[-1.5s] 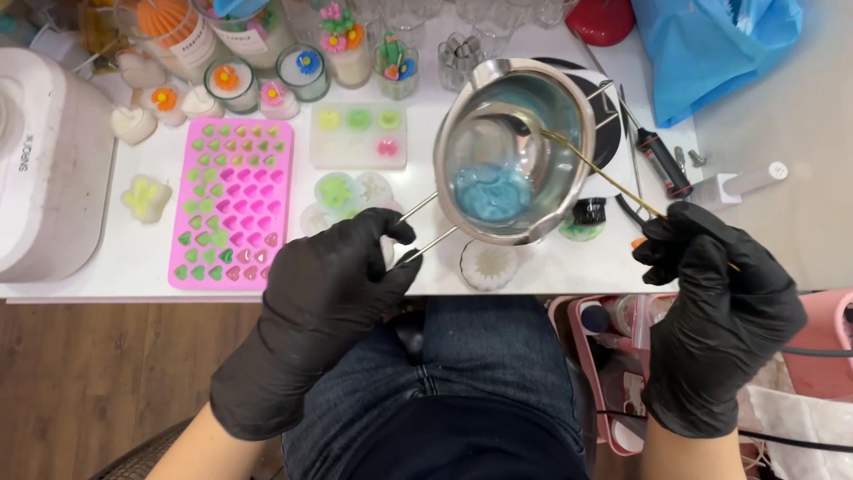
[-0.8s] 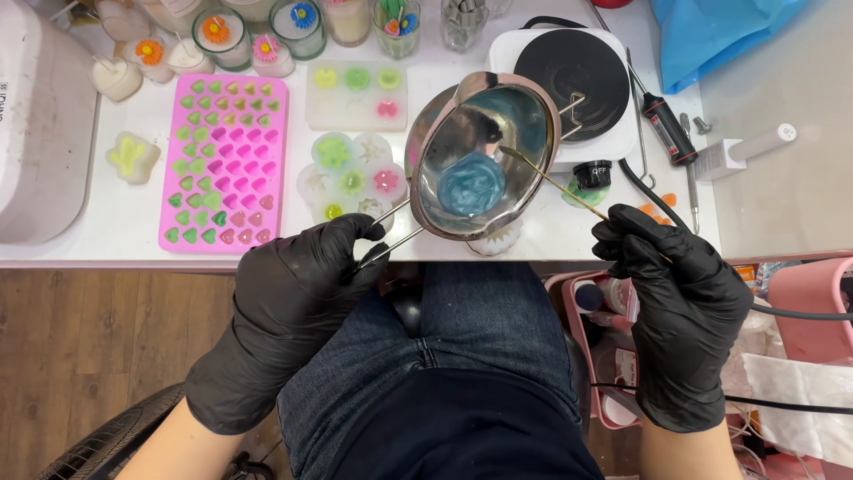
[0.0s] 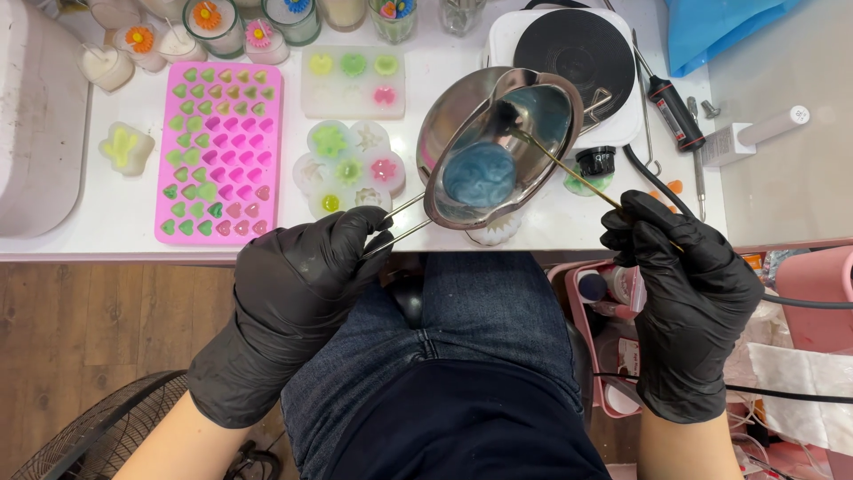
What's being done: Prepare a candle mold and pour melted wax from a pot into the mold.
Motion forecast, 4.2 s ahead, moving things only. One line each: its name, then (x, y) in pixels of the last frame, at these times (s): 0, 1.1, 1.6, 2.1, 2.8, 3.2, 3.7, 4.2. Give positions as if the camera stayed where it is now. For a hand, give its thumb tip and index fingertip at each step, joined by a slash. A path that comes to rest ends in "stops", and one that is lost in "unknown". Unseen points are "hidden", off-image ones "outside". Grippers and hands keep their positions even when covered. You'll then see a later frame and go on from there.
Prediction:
steel melting pot: (498, 148) (507, 143) (506, 140) (511, 144) (519, 157) (525, 162) (538, 170) (544, 169)
long gold spoon: (581, 180) (582, 186) (581, 184) (584, 185) (595, 193) (598, 198) (615, 209) (620, 211)
left hand: (384, 250)/(376, 216) (381, 239)/(377, 211) (373, 240)/(371, 208) (364, 239)/(382, 210) (377, 246)/(380, 217) (383, 252)/(380, 227) (383, 263)/(378, 237) (385, 262)/(379, 236)
right hand: (637, 238)/(646, 203) (633, 237)/(640, 200) (639, 234)/(643, 201) (639, 235)/(643, 201) (638, 237)/(644, 202) (642, 244)/(649, 209) (659, 251)/(667, 221) (660, 252)/(669, 225)

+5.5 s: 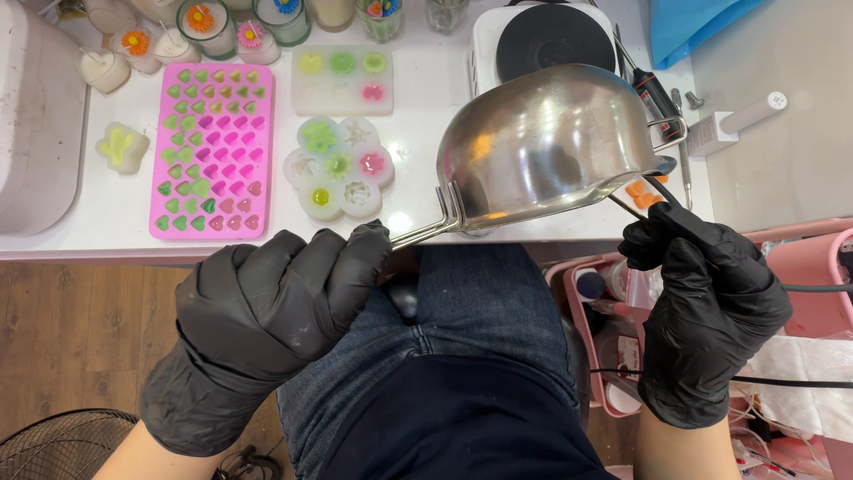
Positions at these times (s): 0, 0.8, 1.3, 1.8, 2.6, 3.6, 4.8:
steel melting pot: (546, 147) (553, 140) (547, 143) (534, 137) (522, 130) (501, 124) (480, 115)
long gold spoon: (626, 208) (632, 208) (601, 217) (571, 206) (591, 190) (558, 221) (542, 231)
left hand: (366, 246)/(366, 220) (356, 246)/(364, 219) (357, 243)/(364, 219) (360, 245)/(358, 216) (353, 239)/(357, 217) (357, 231)/(345, 214) (361, 221)/(346, 200)
right hand: (669, 233)/(671, 210) (672, 233)/(670, 217) (620, 248)/(635, 236) (602, 230)/(626, 224) (640, 221)/(673, 225) (629, 250)/(635, 242) (618, 254)/(627, 231)

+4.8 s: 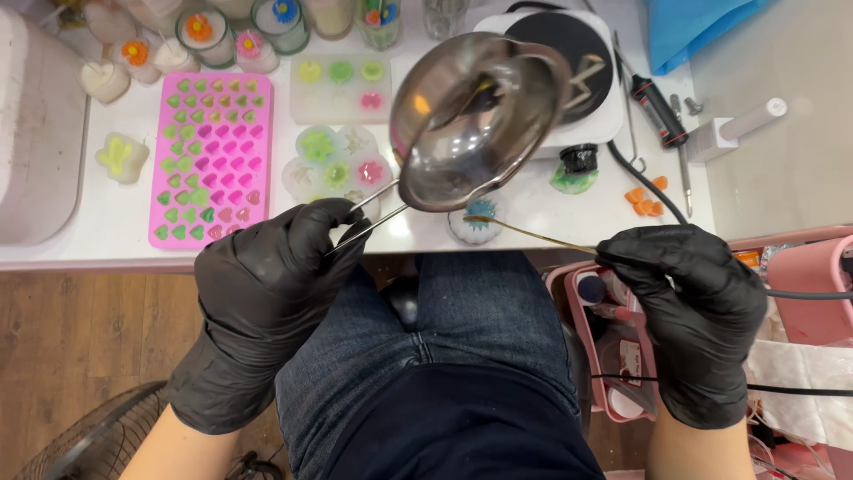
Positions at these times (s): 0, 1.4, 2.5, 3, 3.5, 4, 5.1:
steel melting pot: (478, 123) (573, 20) stops
long gold spoon: (541, 237) (607, 61) stops
bunch of orange wax chunks: (645, 199) (645, 199) (617, 211) (684, 149) (540, 50) stops
left hand: (359, 229)/(344, 209) (447, 160)/(402, 69) (350, 254)/(340, 230) (390, 265)/(384, 243) (381, 264)/(378, 244) (381, 264)/(377, 247) (411, 271)/(403, 253)
right hand: (617, 262)/(627, 239) (848, 100)/(799, 87) (621, 226)/(615, 191) (683, 147)/(703, 126) (720, 9)/outside (626, 261)/(621, 219) (561, 186)/(600, 171)

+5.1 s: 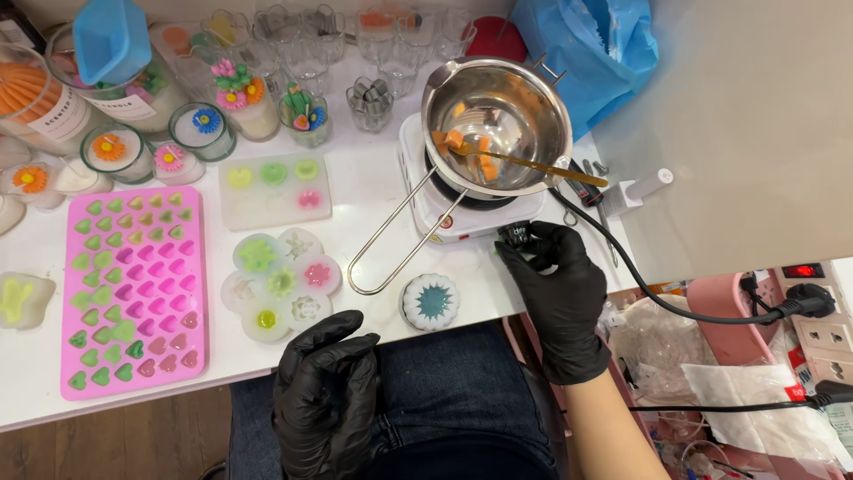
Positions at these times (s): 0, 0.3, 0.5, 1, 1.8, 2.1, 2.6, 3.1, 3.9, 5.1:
round white ribbed silicone mold: (431, 301) (431, 301) (431, 301) (432, 284) (433, 282) (430, 279) (428, 284) stops
black hot plate knob: (517, 236) (512, 225) (517, 223) (503, 223) stops
left hand: (373, 357)/(363, 342) (386, 345)/(375, 326) (409, 344)/(386, 301) (446, 321)/(413, 246) (447, 314)/(421, 251) (443, 323)/(412, 247) (434, 326)/(399, 265) (419, 322)/(397, 263) (416, 324)/(396, 267) (404, 332)/(383, 278)
right hand: (502, 250)/(533, 233) (515, 231)/(517, 231) (503, 238)/(526, 227) (478, 273)/(470, 258) (476, 283)/(464, 270) (476, 301)/(466, 263) (420, 328)/(426, 250) (415, 315)/(419, 261) (407, 314)/(422, 253) (402, 288)/(403, 268)

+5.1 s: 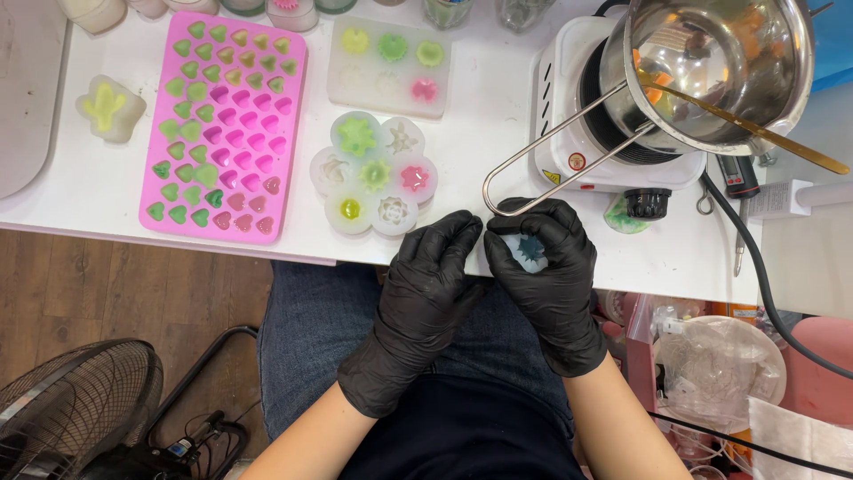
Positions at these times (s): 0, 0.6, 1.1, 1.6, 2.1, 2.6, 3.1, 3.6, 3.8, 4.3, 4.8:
steel melting pot: (713, 67) (713, 67) (713, 67) (713, 67) (713, 67) (713, 67) (713, 67) (685, 71) (693, 64) (788, 51) (723, 54)
long gold spoon: (740, 123) (740, 123) (740, 123) (740, 123) (740, 123) (740, 123) (740, 123) (740, 123) (707, 147) (782, 133) outside
left hand: (476, 286)/(476, 222) (475, 282)/(475, 222) (482, 286)/(475, 222) (497, 290)/(494, 209) (502, 284)/(497, 206) (543, 282)/(541, 204) (538, 271)/(541, 215) (454, 209)/(447, 163) (404, 126)/(465, 122) (529, 71)/(576, 73) (488, 178)/(516, 163)
right hand: (491, 239)/(503, 217) (494, 237)/(504, 217) (478, 261)/(507, 209) (498, 280)/(539, 203) (528, 285)/(565, 200) (555, 289)/(549, 267) (548, 285)/(540, 264) (598, 277)/(593, 257) (693, 233)/(776, 177) (778, 188)/(800, 160) outside

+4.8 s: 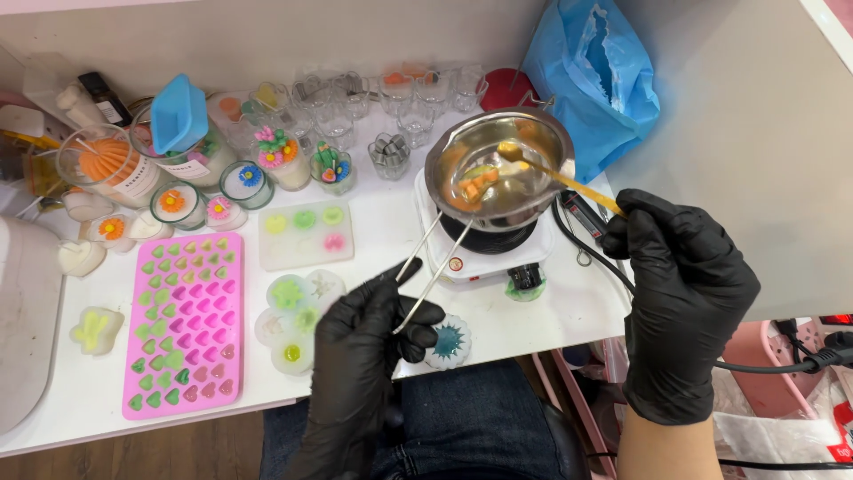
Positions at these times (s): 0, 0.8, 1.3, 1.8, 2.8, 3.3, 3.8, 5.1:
steel melting pot: (498, 169) (522, 172) (520, 162) (525, 189) (522, 204) (510, 197) (530, 191) (526, 189)
long gold spoon: (570, 183) hidden hidden (606, 197) (627, 263) (622, 286) (627, 282) (564, 224)
left hand: (389, 286)/(413, 267) (415, 256)/(433, 236) (404, 262)/(430, 251) (404, 237)/(434, 234) (372, 277)/(407, 257) (377, 295)/(399, 264) (394, 299)/(417, 272) (368, 256)/(398, 236)

